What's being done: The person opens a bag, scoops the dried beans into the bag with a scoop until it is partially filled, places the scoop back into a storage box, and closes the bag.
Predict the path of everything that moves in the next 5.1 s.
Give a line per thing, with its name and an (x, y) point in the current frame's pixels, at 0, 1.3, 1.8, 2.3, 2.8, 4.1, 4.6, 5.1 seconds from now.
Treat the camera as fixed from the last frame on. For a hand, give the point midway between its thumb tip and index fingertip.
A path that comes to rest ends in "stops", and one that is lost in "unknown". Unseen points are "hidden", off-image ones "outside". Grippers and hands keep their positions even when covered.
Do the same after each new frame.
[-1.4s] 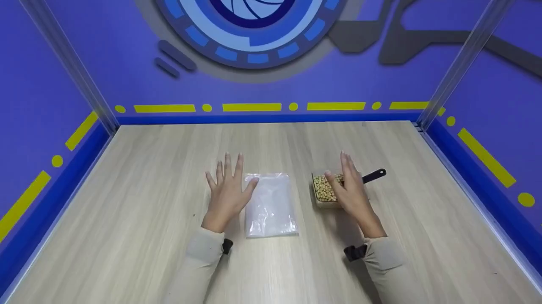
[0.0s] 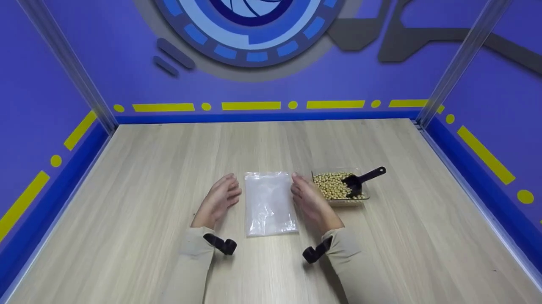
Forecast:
clear plastic zip bag: (271, 203) (264, 205) (263, 198) (266, 194) (265, 194) (267, 201) (262, 199) (262, 197)
left hand: (237, 180) (249, 180) (251, 176) (256, 168) (264, 168) (270, 165) (283, 185) (286, 187)
right hand: (297, 179) (289, 188) (285, 188) (287, 191) (299, 183) (297, 189) (293, 191) (291, 191)

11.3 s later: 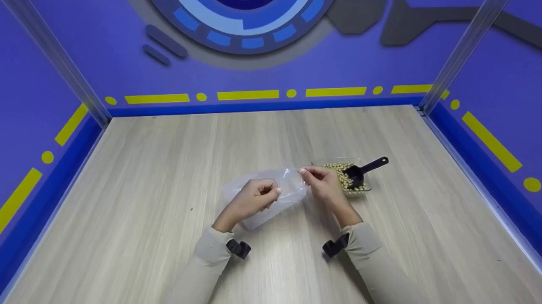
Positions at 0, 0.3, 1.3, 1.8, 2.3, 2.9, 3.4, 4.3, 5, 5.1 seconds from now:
clear plastic zip bag: (266, 195) (265, 195) (267, 188) (268, 192) (266, 197) (266, 203) (266, 206) (263, 209) stops
left hand: (279, 199) (279, 200) (276, 190) (277, 175) (280, 180) (286, 188) (284, 187) (280, 186) stops
right hand: (303, 175) (304, 174) (304, 174) (301, 177) (297, 182) (295, 180) (297, 180) (313, 168) (350, 161) (355, 162)

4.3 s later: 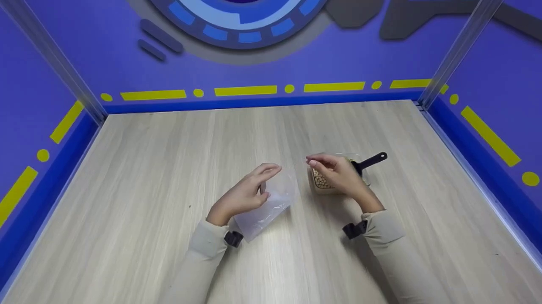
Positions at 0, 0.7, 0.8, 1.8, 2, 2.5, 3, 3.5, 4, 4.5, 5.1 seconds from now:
black plastic scoop: (362, 165) (362, 165) (362, 165) (357, 170) (357, 170) (354, 170) (351, 171) stops
right hand: (312, 164) (348, 157) (354, 158) (362, 172) (363, 173) (361, 174) (356, 176) (356, 175) stops

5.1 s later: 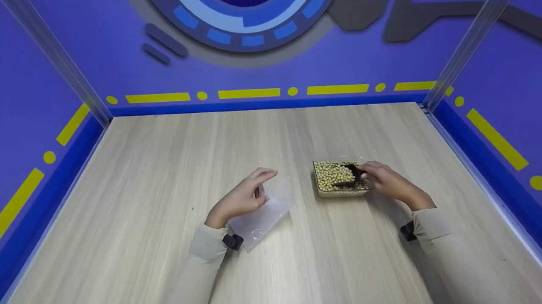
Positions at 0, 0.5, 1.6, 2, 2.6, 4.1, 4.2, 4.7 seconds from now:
black plastic scoop: (351, 174) (351, 175) (350, 173) (350, 171) (349, 163) (307, 175) stops
right hand: (362, 176) (362, 176) (364, 174) (364, 173) (361, 166) (321, 176) stops

